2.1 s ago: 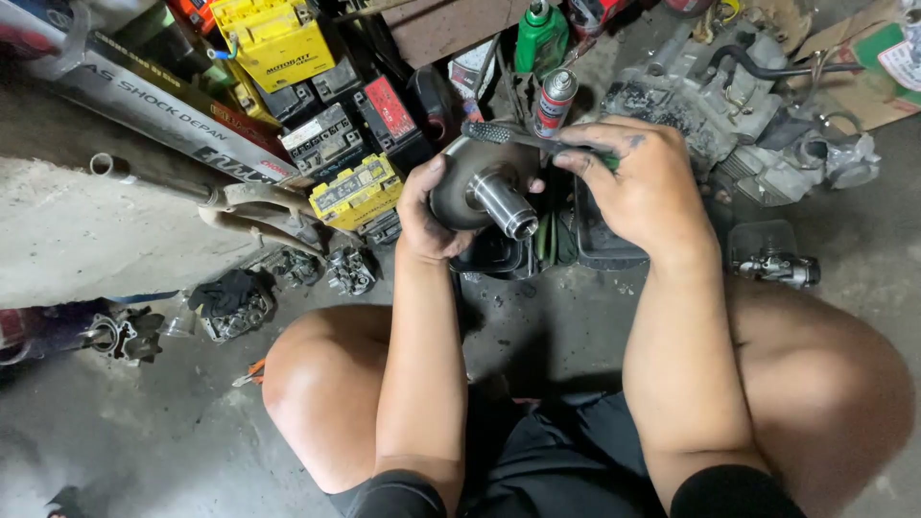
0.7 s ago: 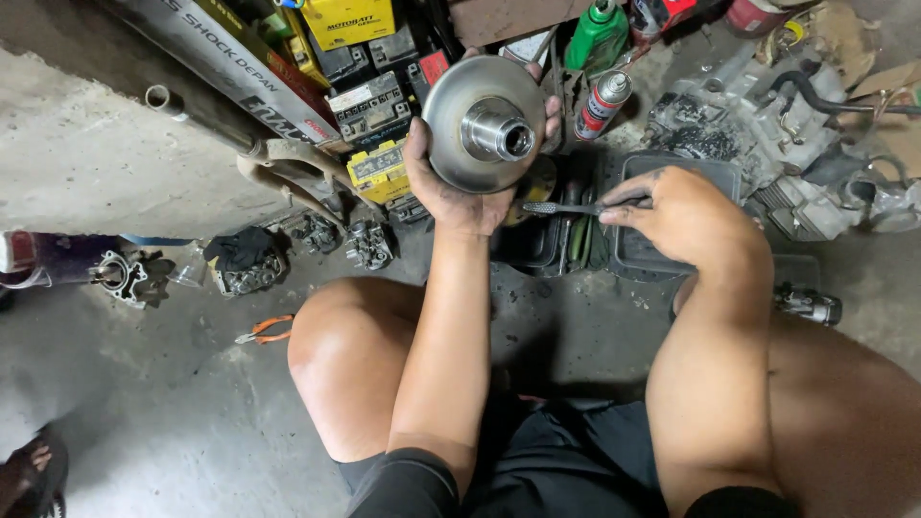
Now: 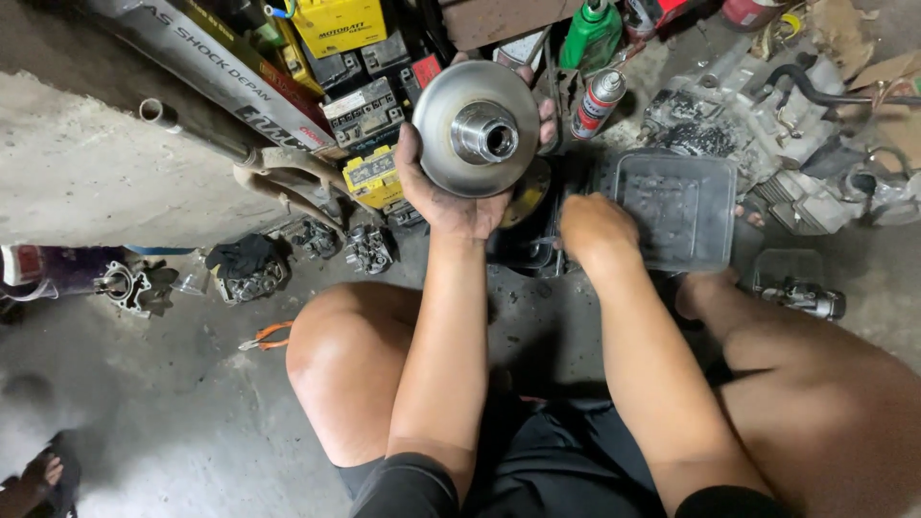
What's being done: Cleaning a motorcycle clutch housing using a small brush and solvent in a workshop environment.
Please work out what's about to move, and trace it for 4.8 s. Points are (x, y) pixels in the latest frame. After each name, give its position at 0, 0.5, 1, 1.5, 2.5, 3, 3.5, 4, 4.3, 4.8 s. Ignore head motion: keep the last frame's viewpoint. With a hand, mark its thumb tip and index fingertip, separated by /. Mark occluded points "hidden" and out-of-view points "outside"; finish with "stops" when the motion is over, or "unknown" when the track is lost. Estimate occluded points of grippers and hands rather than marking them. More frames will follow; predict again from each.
round metal clutch pulley with shaft: (478, 129) (471, 128) (504, 129) (502, 131) (530, 125) (516, 119) (493, 130) (499, 129) (496, 131) (489, 130)
small toothbrush: (580, 191) (586, 175) (547, 146) (570, 143) (608, 142) (606, 146) (629, 138) (630, 147) (621, 161) (620, 151)
left hand: (409, 126)/(466, 57) (399, 116)/(452, 61) (446, 115)/(466, 72) (490, 119)/(462, 66) (548, 157)/(473, 66) (525, 145)/(461, 64) (468, 141)/(458, 64) (479, 146)/(465, 63) (484, 151)/(459, 65) (476, 147)/(456, 64)
right hand: (569, 233)/(572, 246) (625, 189)/(631, 182) (561, 161)/(575, 153) (587, 162)/(597, 156) (628, 161)/(634, 161) (630, 168)/(636, 163) (657, 155)/(672, 149) (651, 160)/(666, 145) (646, 177)/(655, 172) (631, 168)/(648, 148)

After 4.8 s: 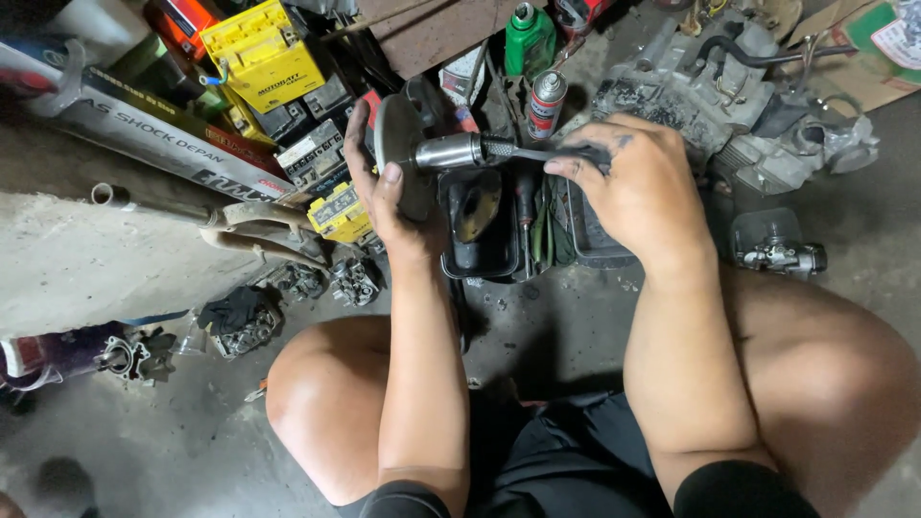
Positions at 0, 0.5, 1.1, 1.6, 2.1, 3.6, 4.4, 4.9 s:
small toothbrush: (538, 154) (543, 150) (544, 154) (544, 148) (539, 159) (539, 160) (546, 166) (556, 139)
left hand: (396, 176)/(367, 101) (397, 176)/(372, 104) (401, 171)/(365, 104) (396, 168)/(383, 103) (403, 176)/(374, 107) (340, 151)/(363, 118) (397, 178)/(383, 96) (417, 172)/(389, 101)
right hand: (551, 168)/(564, 147) (558, 161)/(571, 143) (562, 160)/(565, 150) (561, 155)/(570, 137) (561, 169)/(573, 159) (576, 160)/(579, 170) (564, 172)/(581, 167) (577, 147)/(599, 131)

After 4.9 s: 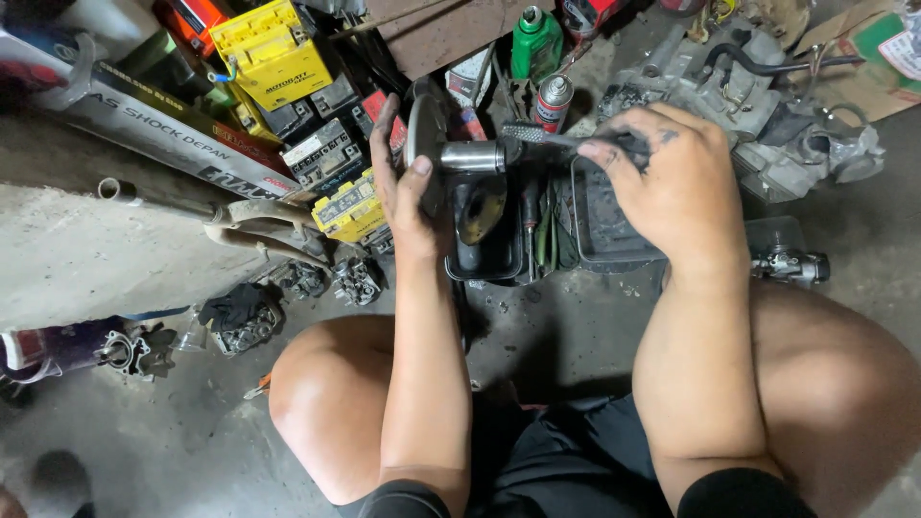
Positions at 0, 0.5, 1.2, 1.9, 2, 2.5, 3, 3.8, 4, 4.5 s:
round metal clutch pulley with shaft: (435, 154) (457, 159) (462, 167) (452, 169) (453, 168) (459, 183) (460, 189) (411, 172) stops
small toothbrush: (564, 141) (520, 187) (530, 154) (555, 139) (548, 140) (490, 168) (487, 168) (507, 177) (513, 175) (520, 159)
left hand: (425, 172)/(397, 101) (455, 180)/(407, 100) (455, 197)/(413, 99) (436, 196)/(410, 94) (429, 194)/(415, 93) (392, 174)/(462, 110) (399, 173)/(475, 116) (338, 172)/(405, 104) (342, 169)/(412, 103) (346, 164)/(418, 97)
right hand: (585, 150)/(607, 135) (542, 194)/(548, 183) (552, 164)/(557, 154) (587, 149)/(598, 142) (579, 153)/(585, 147) (527, 178)/(520, 163) (530, 182)/(520, 164) (537, 181)/(536, 171) (534, 175)/(532, 172) (542, 167)/(545, 157)

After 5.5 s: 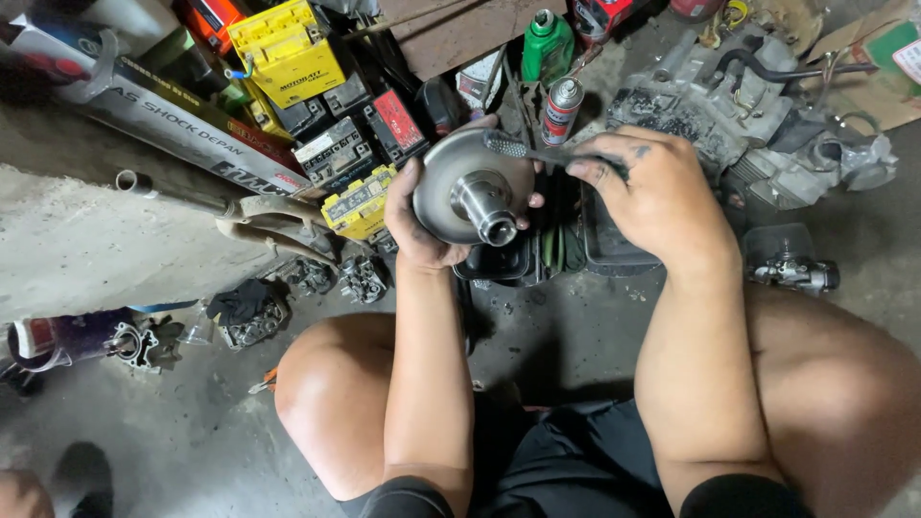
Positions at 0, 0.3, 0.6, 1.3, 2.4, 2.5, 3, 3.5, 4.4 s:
round metal clutch pulley with shaft: (475, 189) (444, 175) (439, 167) (439, 160) (436, 163) (433, 165) (446, 169) (485, 190) (523, 186)
small toothbrush: (547, 155) (544, 180) (515, 208) (497, 204) (540, 159) (534, 170) (529, 164) (547, 145) (568, 159)
left hand: (407, 162)/(490, 115) (368, 159)/(449, 102) (364, 158)/(436, 99) (375, 159)/(434, 103) (371, 158)/(426, 96) (365, 161)/(422, 97) (380, 158)/(439, 96) (431, 162)/(483, 134) (537, 205)/(499, 107)
right hand: (572, 165)/(572, 162) (567, 181)/(566, 177) (536, 207)/(535, 205) (521, 210)/(519, 198) (564, 171)/(566, 161) (559, 182)/(554, 175) (554, 178)/(554, 166) (571, 155)/(564, 158) (547, 240)/(567, 209)

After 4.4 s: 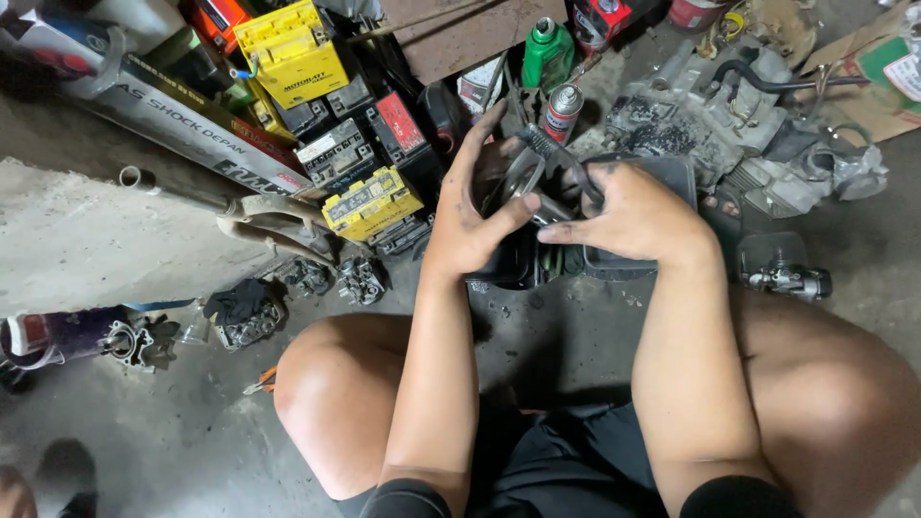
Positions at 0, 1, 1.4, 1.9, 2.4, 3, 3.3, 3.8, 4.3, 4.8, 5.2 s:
round metal clutch pulley with shaft: (525, 187) (547, 150) (517, 196) (512, 224) (509, 210) (446, 174) (445, 164) (428, 164) (438, 166) stops
small toothbrush: (570, 161) (661, 111) (614, 138) (549, 171) (560, 152) (561, 210) (529, 239) (533, 229) (495, 201) (510, 174) (509, 190)
left hand: (540, 206)/(502, 108) (457, 139)/(463, 156) (452, 132)/(494, 148) (506, 162)/(515, 185) (478, 150)/(493, 161) (412, 141)/(426, 150) (394, 139)/(399, 121) (386, 143)/(401, 128) (397, 151)/(411, 140) (382, 197)/(394, 190) (376, 199)/(389, 195)
right hand: (548, 241)/(568, 210) (604, 126)/(607, 147) (562, 157)/(557, 160) (520, 189)/(537, 171) (536, 166)/(543, 156) (582, 208)/(591, 208) (531, 243)/(554, 233) (554, 219)/(567, 223) (516, 206)/(518, 205) (537, 184)/(537, 182) (533, 192)/(536, 198)

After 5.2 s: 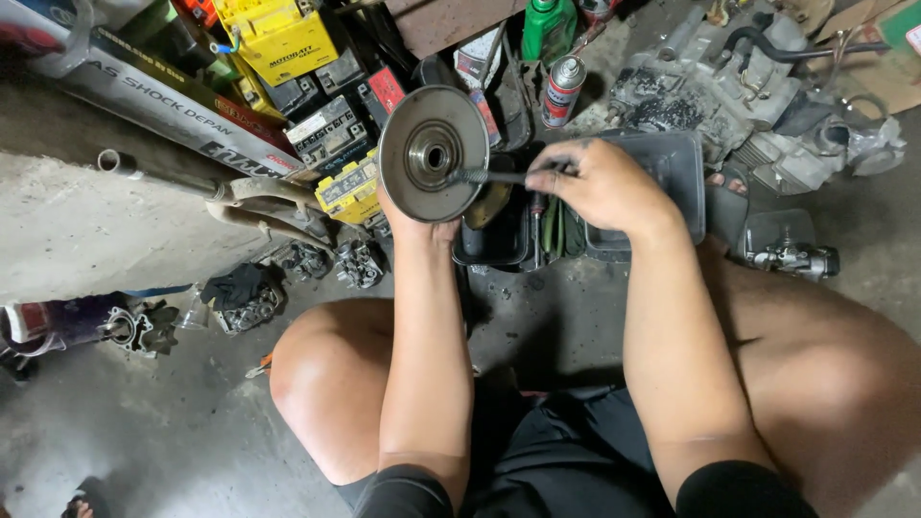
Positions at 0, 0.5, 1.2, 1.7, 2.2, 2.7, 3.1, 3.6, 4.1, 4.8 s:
round metal clutch pulley with shaft: (435, 154) (476, 171) (464, 162) (450, 172) (463, 172) (460, 165) (458, 170) (430, 168) (437, 167) (459, 168)
small toothbrush: (511, 177) (509, 146) (513, 142) (524, 201) (554, 148) (530, 210) (549, 165) (499, 214) (511, 199) (549, 150)
left hand: (375, 187)/(388, 183) (371, 187)/(385, 185) (376, 181)/(391, 186) (405, 123)/(427, 133) (407, 128)/(431, 139) (395, 128)/(403, 147) (390, 127)/(407, 143) (387, 134)/(406, 149) (383, 137)/(403, 150) (391, 137)/(412, 137)
right hand: (537, 179)/(540, 185) (526, 144)/(534, 134) (532, 149)/(538, 144) (549, 194)/(553, 192) (583, 157)/(586, 145) (554, 211)/(554, 219) (572, 166)/(575, 166) (522, 210)/(525, 209) (539, 201)/(540, 203) (578, 152)/(581, 144)

